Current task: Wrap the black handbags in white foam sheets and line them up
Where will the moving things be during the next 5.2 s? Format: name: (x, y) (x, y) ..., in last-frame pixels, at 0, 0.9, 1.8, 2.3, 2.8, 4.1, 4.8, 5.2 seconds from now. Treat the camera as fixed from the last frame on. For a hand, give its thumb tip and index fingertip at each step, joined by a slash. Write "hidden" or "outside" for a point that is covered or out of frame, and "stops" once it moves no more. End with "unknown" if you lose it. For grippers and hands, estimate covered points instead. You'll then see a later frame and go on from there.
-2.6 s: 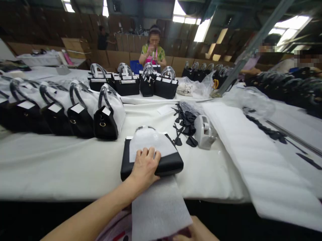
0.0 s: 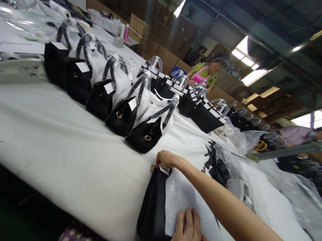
black handbag: (171, 206) (177, 212) outside (191, 228) (192, 238) (181, 232) outside outside
white foam sheet: (185, 201) (189, 215) (187, 219) (189, 208) outside (180, 215) outside (196, 238)
left hand: (199, 231)/(200, 235) outside/(204, 238) outside (192, 236)/outside (190, 239)/outside outside outside outside
right hand: (163, 165)/(156, 168) outside outside outside outside outside outside outside

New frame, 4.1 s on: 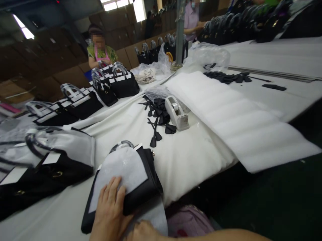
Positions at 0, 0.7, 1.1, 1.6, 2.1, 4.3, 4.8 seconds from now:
black handbag: (122, 185) (118, 186) (106, 187) (113, 180) (110, 186) hidden hidden
white foam sheet: (123, 175) (112, 184) (109, 185) (115, 180) (113, 181) hidden hidden
strip of clear tape: hidden hidden hidden hidden hidden (182, 116) (187, 122)
left hand: (132, 203)/(126, 189) (118, 211)/(124, 192) (111, 239)/(108, 195) (104, 199)/(109, 197) (131, 212)/(117, 188) unknown
right hand: outside (121, 214)/(119, 218) (117, 193)/(126, 186) (114, 192)/(122, 181) (117, 184)/(122, 177) (180, 107)/(182, 112) (187, 122)/(187, 126)

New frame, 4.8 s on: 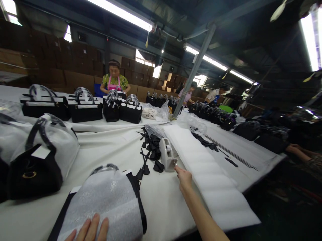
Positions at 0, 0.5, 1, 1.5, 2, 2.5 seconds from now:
strip of clear tape: (175, 164) (175, 175) (131, 221) (116, 239) (116, 209) (121, 202)
right hand: (176, 165)/(174, 168) (175, 174)/(174, 181) (133, 212)/(133, 217) outside (120, 207)/(119, 203) (122, 201)/(123, 181)

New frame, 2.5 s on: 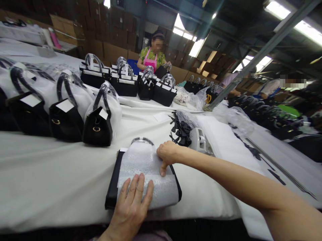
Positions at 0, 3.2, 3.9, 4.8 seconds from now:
strip of clear tape: hidden (210, 172) (141, 210) (129, 175)
left hand: (147, 198)/(152, 182) (126, 202)/(134, 188) (127, 203)/(129, 184) (129, 201)/(133, 183)
right hand: (162, 175)/(162, 159) (213, 170)/(209, 175) (147, 196)/(147, 197) (132, 174)/(130, 167)

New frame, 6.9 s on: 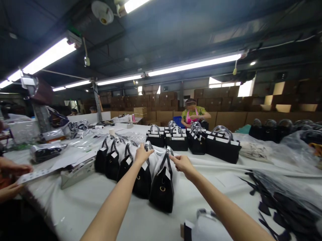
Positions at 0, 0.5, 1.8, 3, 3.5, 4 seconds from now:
black handbag: (206, 229) (206, 229) (206, 229) (206, 229) outside (170, 239)
white foam sheet: (209, 229) (209, 229) (209, 229) (209, 229) outside (172, 240)
foam-wrapped black handbag: hidden (169, 192) (82, 190) stops
foam-wrapped black handbag: (144, 174) (142, 180) (56, 185) hidden (60, 184) (60, 184)
left hand: (153, 149)/(146, 146) (144, 143)/(141, 149) (66, 157)/(60, 161) outside/(134, 233) (188, 227)/(192, 237) (136, 236)/(118, 213)

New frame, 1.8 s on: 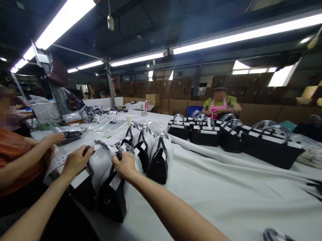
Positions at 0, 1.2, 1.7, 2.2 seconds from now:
black handbag: (277, 236) (277, 236) outside outside
foam-wrapped black handbag: (117, 191) (129, 206) stops
foam-wrapped black handbag: (88, 181) hidden (102, 197) (102, 197)
left hand: (95, 149)/(89, 154) outside outside outside

